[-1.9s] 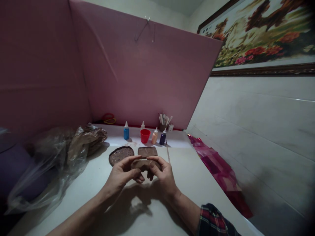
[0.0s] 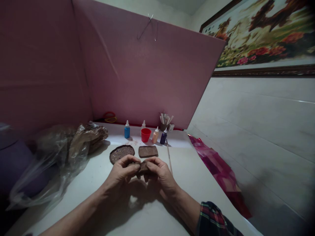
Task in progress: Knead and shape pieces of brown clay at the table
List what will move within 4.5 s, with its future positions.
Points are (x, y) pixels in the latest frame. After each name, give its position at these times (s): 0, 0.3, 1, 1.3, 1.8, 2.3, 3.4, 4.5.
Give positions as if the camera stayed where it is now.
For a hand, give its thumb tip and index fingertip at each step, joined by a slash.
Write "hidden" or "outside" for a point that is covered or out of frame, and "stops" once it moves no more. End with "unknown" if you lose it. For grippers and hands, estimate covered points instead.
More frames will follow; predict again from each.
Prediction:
lump of brown clay: (142, 167) (143, 165) (142, 160) (144, 163) (141, 169) (144, 164) stops
left hand: (142, 166)/(139, 163) (140, 163)/(137, 160) (139, 163)/(136, 152) (141, 165)/(139, 160) (144, 173)/(145, 167) (145, 169)/(145, 158) (143, 163)/(146, 159) (141, 159)/(144, 165)
right hand: (147, 163)/(146, 163) (151, 160)/(149, 159) (153, 159)/(152, 155) (153, 158)/(151, 157) (143, 170)/(141, 161) (143, 171)/(144, 157) (144, 167)/(142, 160) (142, 172)/(144, 157)

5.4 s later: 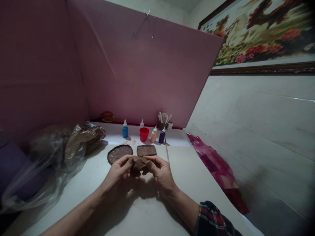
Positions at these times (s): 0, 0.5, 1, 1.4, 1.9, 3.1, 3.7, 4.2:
right hand: (147, 161)/(144, 158) (155, 155)/(145, 157) (149, 165)/(145, 156) (145, 168)/(145, 163) (145, 162)/(144, 160) (144, 164)/(143, 159) (145, 162)/(143, 158) (142, 166)/(143, 160)

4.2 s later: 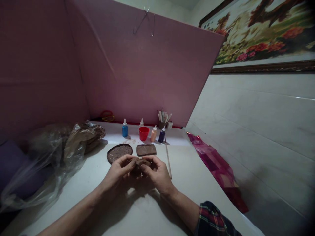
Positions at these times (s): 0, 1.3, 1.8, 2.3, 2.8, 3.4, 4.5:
right hand: (141, 165)/(142, 159) (141, 168)/(140, 163) (143, 164)/(141, 163) (142, 165)/(141, 163) (140, 168)/(142, 165) (146, 160)/(141, 163) (142, 170)/(141, 164)

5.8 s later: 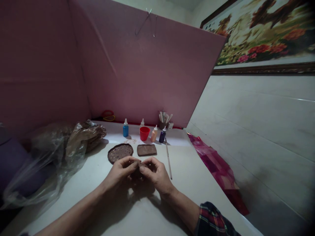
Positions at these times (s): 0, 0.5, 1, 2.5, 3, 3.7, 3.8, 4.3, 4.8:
right hand: (140, 168)/(142, 166) (140, 167)/(142, 165) (145, 161)/(141, 163) (142, 168)/(141, 164) (142, 171)/(141, 165) (142, 171)/(141, 166) (142, 171)/(141, 166) (143, 173)/(142, 167) (145, 175)/(144, 169)

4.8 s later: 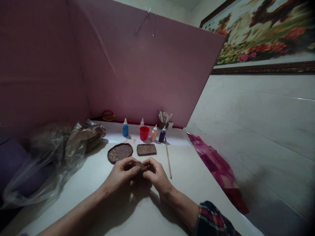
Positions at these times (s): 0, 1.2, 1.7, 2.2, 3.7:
left hand: (142, 166)/(143, 166) (136, 159)/(138, 164) (138, 162)/(140, 166) stops
right hand: (144, 175)/(143, 168) (141, 168)/(140, 167) (143, 171)/(142, 168) stops

